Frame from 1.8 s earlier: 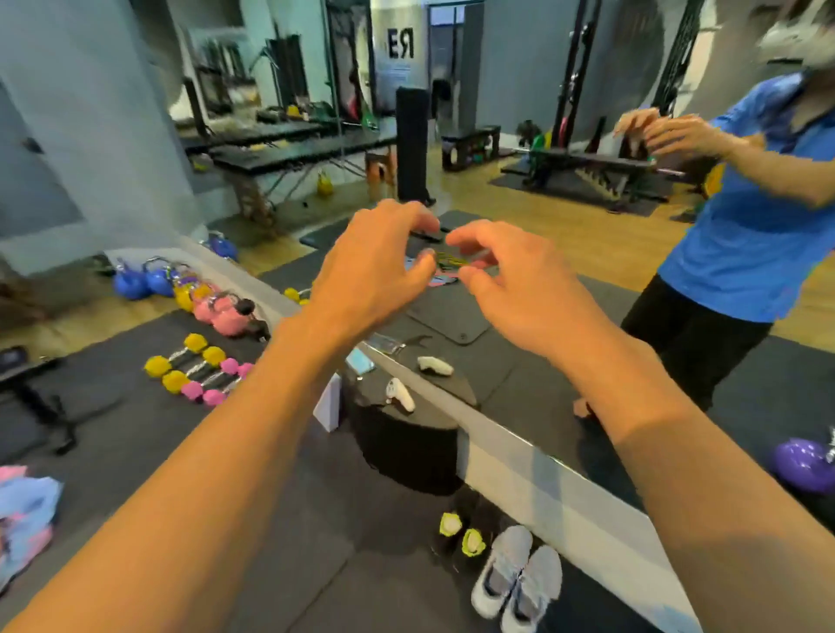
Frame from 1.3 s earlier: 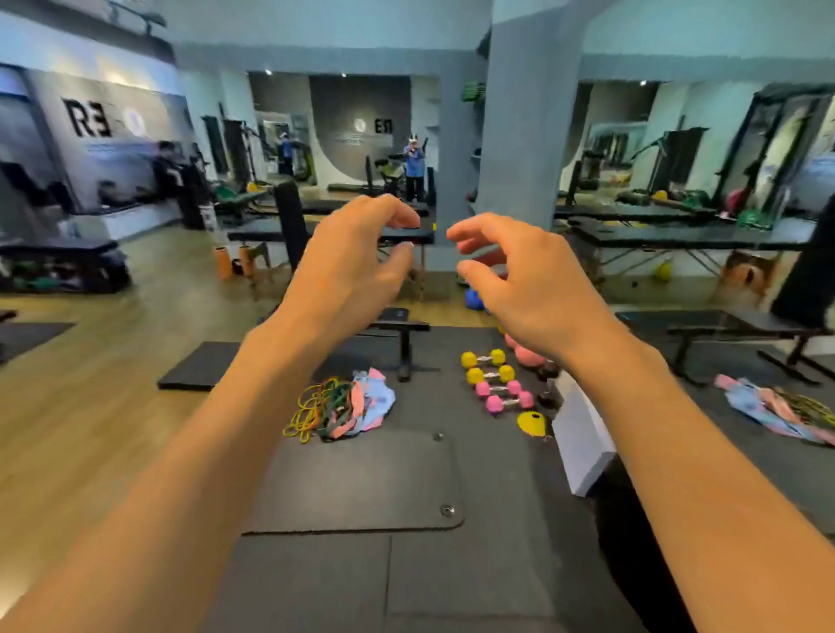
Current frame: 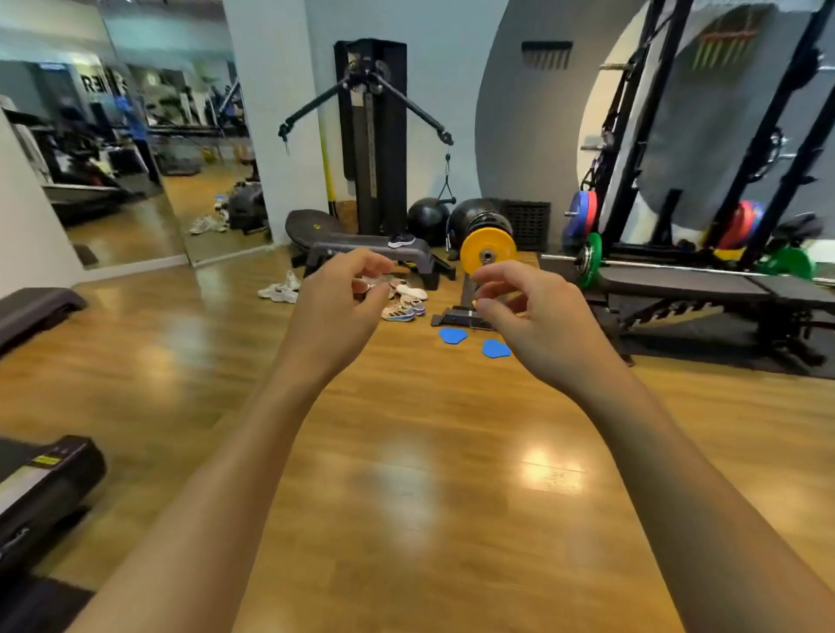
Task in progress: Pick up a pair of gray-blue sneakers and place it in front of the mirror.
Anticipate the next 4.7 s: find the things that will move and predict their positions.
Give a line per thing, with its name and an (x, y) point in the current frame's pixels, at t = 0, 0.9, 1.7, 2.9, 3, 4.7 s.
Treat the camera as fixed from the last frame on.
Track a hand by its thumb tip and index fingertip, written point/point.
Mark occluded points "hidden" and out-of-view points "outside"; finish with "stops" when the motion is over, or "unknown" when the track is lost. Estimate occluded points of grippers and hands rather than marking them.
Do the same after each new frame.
gray-blue striped sneaker: (398, 313) (398, 313) (398, 313) (398, 313) (396, 312) (381, 320)
left hand: (387, 280)/(396, 267) (373, 193)/(376, 190) (401, 192)/(403, 192) (395, 294)/(395, 293) (395, 299)/(394, 299) (378, 314)/(380, 316)
right hand: (476, 297)/(466, 275) (408, 201)/(402, 196) (425, 194)/(420, 191) (402, 295)/(399, 296) (400, 302)/(399, 303) (399, 294)/(400, 300)

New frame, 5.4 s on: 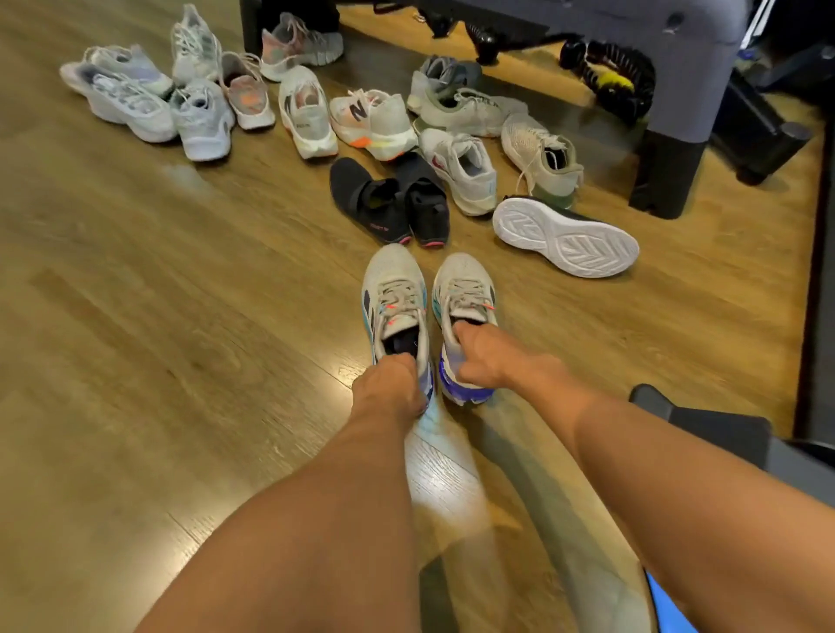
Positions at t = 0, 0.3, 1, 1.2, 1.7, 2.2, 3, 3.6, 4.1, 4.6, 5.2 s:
gray-blue striped sneaker: (395, 320) (418, 345) hidden hidden hidden hidden hidden hidden hidden hidden hidden
gray-blue striped sneaker: (465, 324) (479, 340) hidden hidden hidden hidden hidden hidden hidden hidden hidden
left hand: (422, 393)/(404, 374) (433, 344)/(415, 335) unknown
right hand: (457, 362)/(460, 341) (451, 338)/(462, 326) unknown

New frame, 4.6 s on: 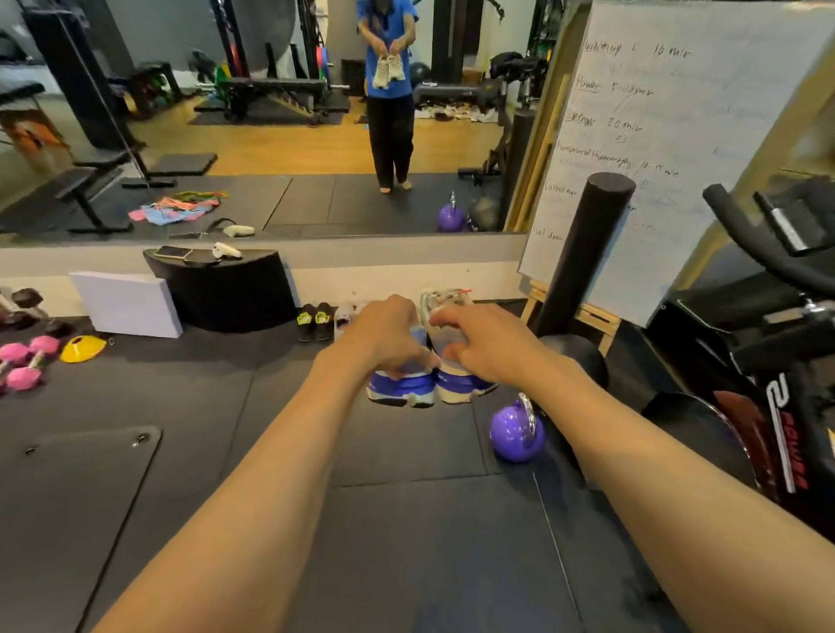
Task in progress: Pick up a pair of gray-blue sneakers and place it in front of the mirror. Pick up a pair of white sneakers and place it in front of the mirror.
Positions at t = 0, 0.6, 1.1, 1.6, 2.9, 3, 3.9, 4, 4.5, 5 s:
gray-blue striped sneaker: (402, 369) (374, 250) (376, 233) (377, 271) (384, 287) (386, 267) hidden hidden hidden hidden
gray-blue striped sneaker: (457, 352) (401, 238) (395, 224) (393, 267) (396, 286) (397, 272) hidden hidden hidden hidden
left hand: (430, 360)/(412, 334) (388, 244)/(378, 236) (381, 231)/(380, 230) (379, 287)/(379, 282) (394, 293)/(394, 293) (396, 271)/(397, 271) (483, 62)/(491, 59) (508, 56)/(519, 53) (648, 122)/(677, 119) unknown
right hand: (443, 344)/(427, 314) (398, 238)/(391, 233) (392, 227)/(393, 228) (396, 279)/(395, 276) (398, 292)/(398, 288) (403, 270)/(403, 269) (482, 62)/(492, 59) (503, 56)/(515, 52) (633, 132)/(666, 127) unknown

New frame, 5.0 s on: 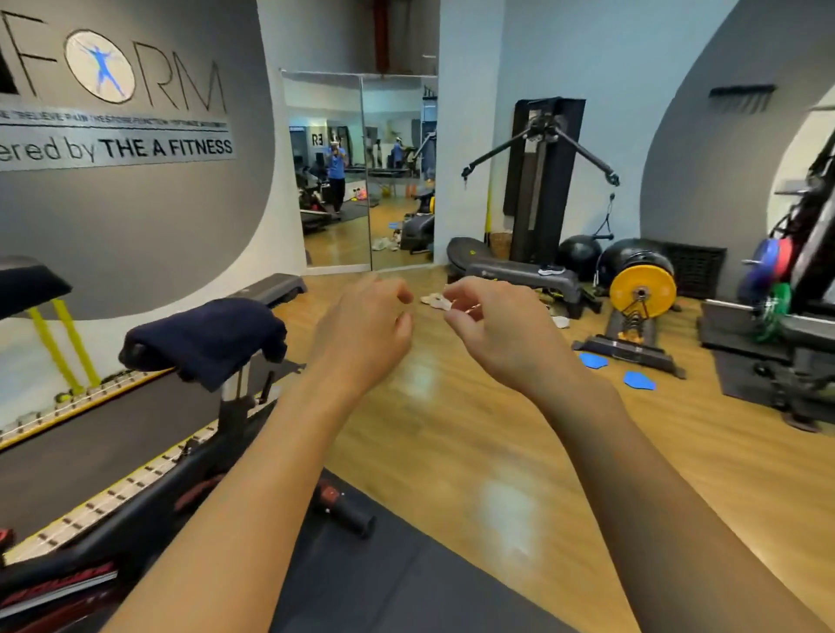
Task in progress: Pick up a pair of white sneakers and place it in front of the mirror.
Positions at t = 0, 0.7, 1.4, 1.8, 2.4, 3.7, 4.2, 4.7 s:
left hand: (410, 302)/(412, 287) (504, 218)/(504, 214) (523, 219)/(524, 216) (504, 208)/(505, 204) (468, 204)/(470, 202) (449, 235)/(449, 235) (456, 284)/(458, 284) (458, 305)/(458, 301)
right hand: (442, 306)/(438, 289) (546, 227)/(540, 222) (536, 215)/(535, 212) (519, 207)/(517, 205) (486, 203)/(484, 202) (459, 235)/(458, 235) (457, 284)/(456, 284) (466, 301)/(466, 299)

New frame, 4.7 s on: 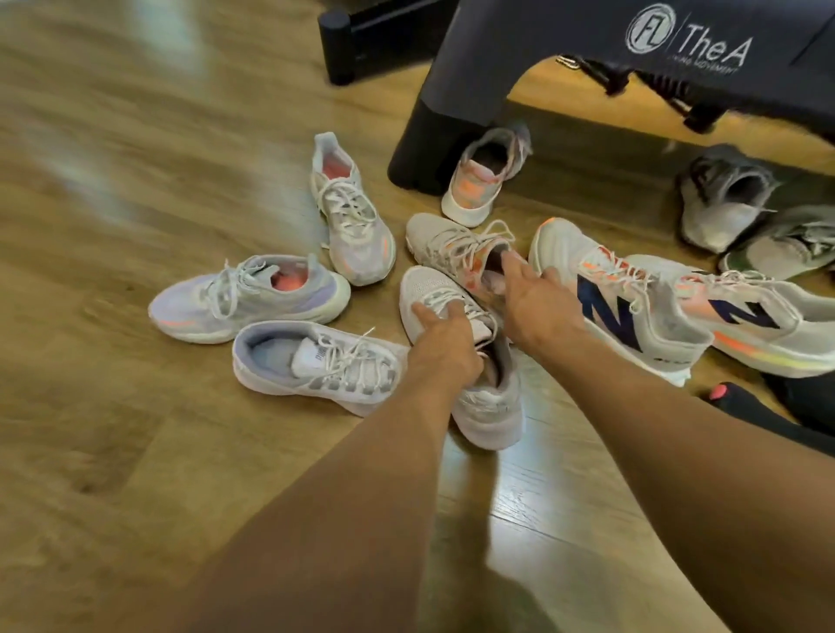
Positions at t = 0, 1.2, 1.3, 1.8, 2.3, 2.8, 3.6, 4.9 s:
white sneaker: (324, 365) (324, 365) (324, 365) (345, 374) (344, 358) (289, 274) (365, 334) (621, 579)
white sneaker: (463, 359) (561, 441) (567, 454) (529, 454) (551, 447) (562, 453) (462, 368) outside
beige sneaker with orange accents: (463, 257) (505, 250) (490, 268) (486, 284) stops
left hand: (462, 359)/(451, 300) (565, 398)/(570, 374) (575, 428)/(567, 404) (399, 347)/(368, 325) (313, 378)/(296, 361) (235, 318)/(231, 323) (379, 341)/(375, 334) outside/(781, 566)
right hand: (512, 308)/(505, 277) (527, 270)/(543, 267) (534, 288)/(529, 274) (548, 445)/(613, 438) (592, 469)/(590, 483) (596, 437)/(580, 449) (503, 370)/(496, 364) unknown

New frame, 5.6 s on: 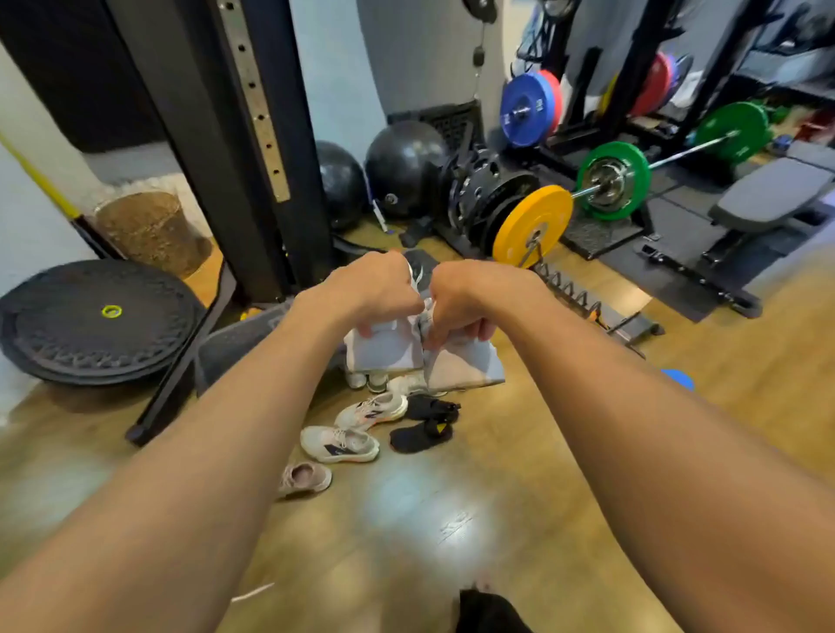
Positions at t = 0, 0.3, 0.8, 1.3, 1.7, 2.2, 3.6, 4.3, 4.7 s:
white sneaker: (384, 337) (647, 308) outside hidden hidden hidden hidden hidden hidden
white sneaker: (462, 355) (755, 366) outside hidden hidden hidden hidden hidden hidden
left hand: (419, 301)/(410, 310) (688, 271)/(660, 278) outside unknown
right hand: (437, 350)/(464, 331) (710, 341)/(737, 327) outside unknown

